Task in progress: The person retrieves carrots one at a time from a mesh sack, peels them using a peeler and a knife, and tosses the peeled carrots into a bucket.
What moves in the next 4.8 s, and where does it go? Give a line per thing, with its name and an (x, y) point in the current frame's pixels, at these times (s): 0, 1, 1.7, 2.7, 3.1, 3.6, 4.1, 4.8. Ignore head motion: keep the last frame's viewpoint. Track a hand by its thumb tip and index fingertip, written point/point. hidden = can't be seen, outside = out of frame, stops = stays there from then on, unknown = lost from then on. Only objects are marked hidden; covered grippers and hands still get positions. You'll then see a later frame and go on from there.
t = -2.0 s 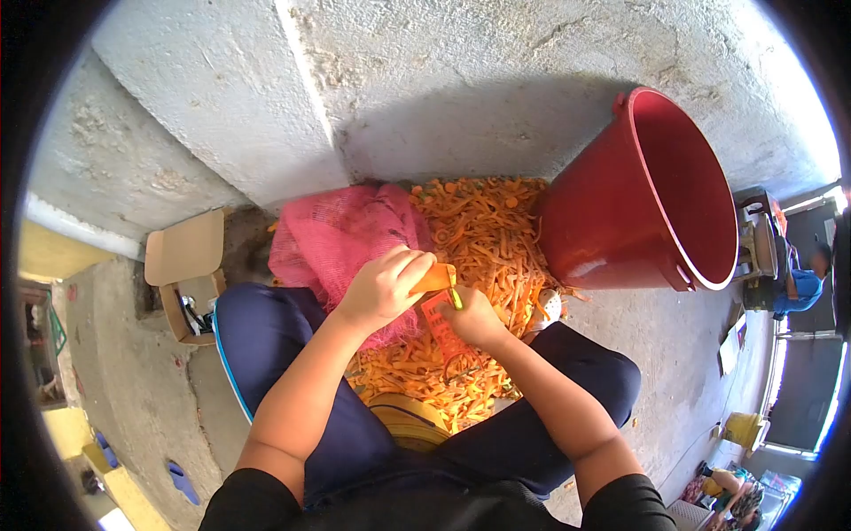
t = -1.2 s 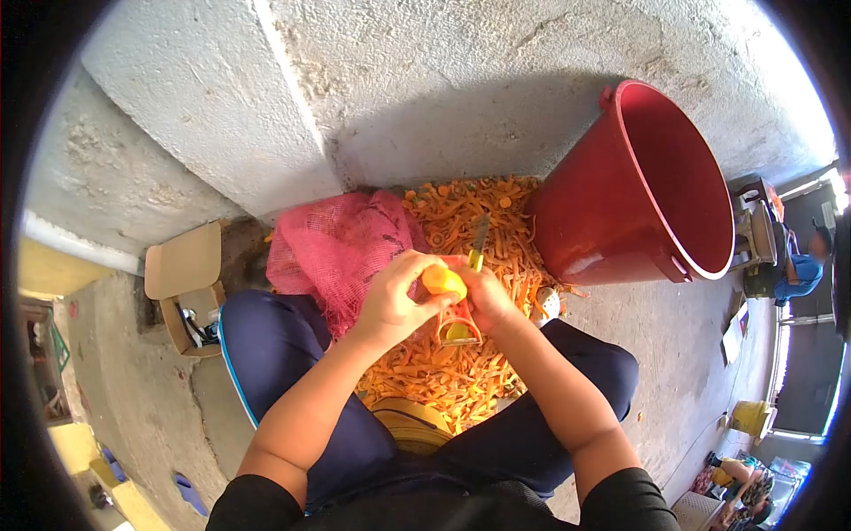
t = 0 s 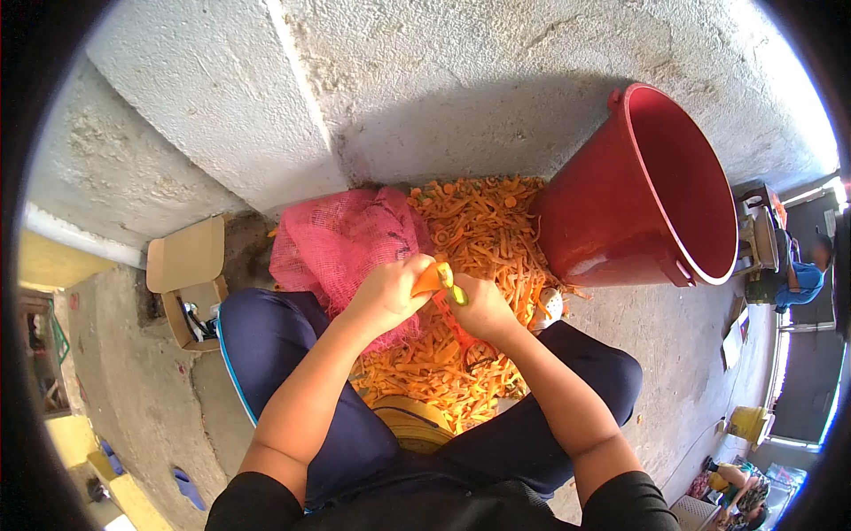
peeled carrot: (429, 277) (420, 266) (433, 266) (426, 272) (442, 295) (427, 279) (431, 282) (434, 282)
green-handled knife: (455, 291) (481, 261) (452, 282) (455, 283) (465, 274) (458, 289) stops
orange plastic peeler: (460, 328) (463, 296) (483, 336) (475, 324) (488, 323) (487, 326) stops
left hand: (432, 291)/(432, 266) (433, 282)/(425, 259) (441, 292)/(442, 282) (426, 287)/(421, 263) (442, 304)/(441, 288) (426, 293)/(429, 279) (426, 297)/(431, 281) (430, 303)/(434, 286)
right hand: (451, 297)/(454, 292) (466, 271)/(467, 272) (468, 292)/(476, 279) (463, 290)/(471, 278) (475, 281)/(478, 271) (461, 296)/(470, 283) (465, 301)/(475, 289) (469, 299)/(476, 287)

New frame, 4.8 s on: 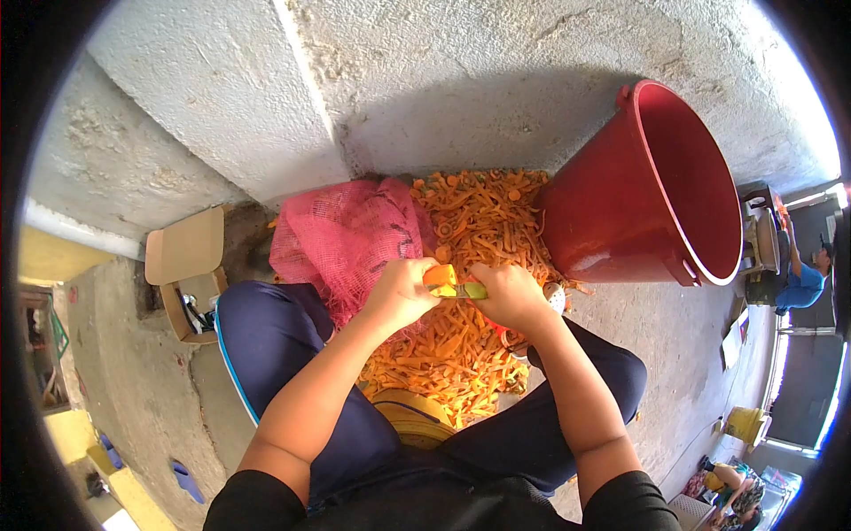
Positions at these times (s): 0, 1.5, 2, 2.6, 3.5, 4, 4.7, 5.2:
green-handled knife: (465, 289) (514, 280) (484, 266) (474, 246) (465, 246) (462, 245) (459, 253) (492, 255)
orange plastic peeler: (496, 327) (541, 330) (512, 307) (495, 270) (480, 267) (473, 263) (476, 274) (497, 294)
pink mesh sack: (346, 242) (352, 261) (349, 250) (356, 248) (352, 258) (356, 259) (353, 257) (348, 248)
left hand: (435, 298)/(439, 280) (356, 311)/(352, 309) (378, 259)/(377, 252) (363, 245)/(359, 241) (331, 274)/(325, 270) (320, 269)/(312, 265) (326, 276)/(316, 269) (334, 309)/(317, 277)
right hand: (474, 294)/(482, 282) (525, 294)/(532, 284) (502, 276)/(503, 266) (482, 247)/(487, 240) (471, 247)/(474, 238) (473, 246)/(471, 237) (470, 254)/(472, 245) (495, 269)/(497, 258)

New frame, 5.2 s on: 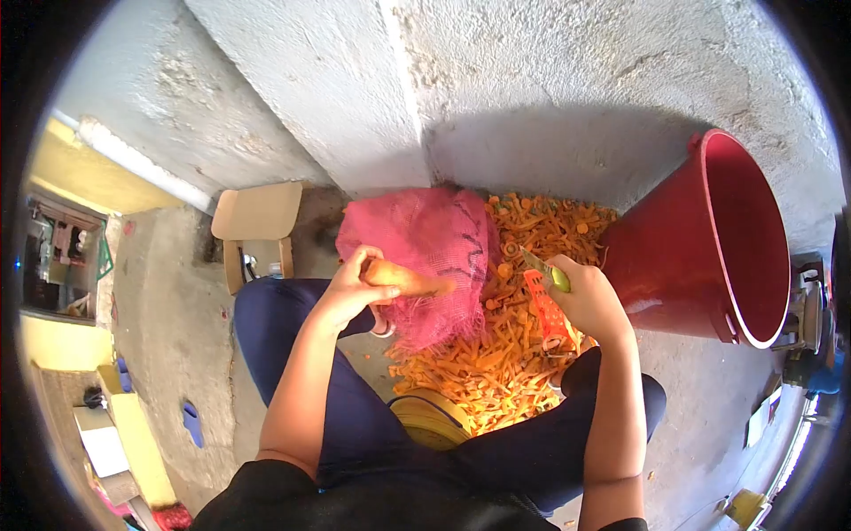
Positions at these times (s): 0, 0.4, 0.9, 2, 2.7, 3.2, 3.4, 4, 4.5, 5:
long orange carrot: (403, 279) (442, 291) (515, 246) (526, 296) (511, 272) (508, 268) (507, 291) (509, 258) (523, 293) (511, 278)
green-handled knife: (549, 271) (609, 275) (662, 247) (608, 239) (643, 231) (579, 245) (581, 244) (605, 249) (633, 235) (610, 260)
orange plastic peeler: (547, 308) (565, 307) (607, 266) (563, 250) (587, 234) (525, 260) (530, 262) (539, 258) (590, 233) (543, 266)
left hand: (395, 291)/(386, 259) (406, 333)/(447, 283) (486, 244)/(517, 241) (524, 260)/(552, 281) (509, 258)/(521, 266) (499, 248)/(526, 256) (506, 251)/(533, 265) (499, 253)/(523, 268) (510, 274)/(532, 296) (505, 264)/(527, 278)
right hand: (549, 284)/(554, 274) (582, 267)/(575, 262) (635, 236)/(625, 224) (585, 217)/(585, 222) (616, 208)/(614, 212) (547, 225)/(550, 225) (556, 223)/(561, 226) (568, 222)/(571, 223) (613, 211)/(613, 219) (573, 232)/(573, 231)

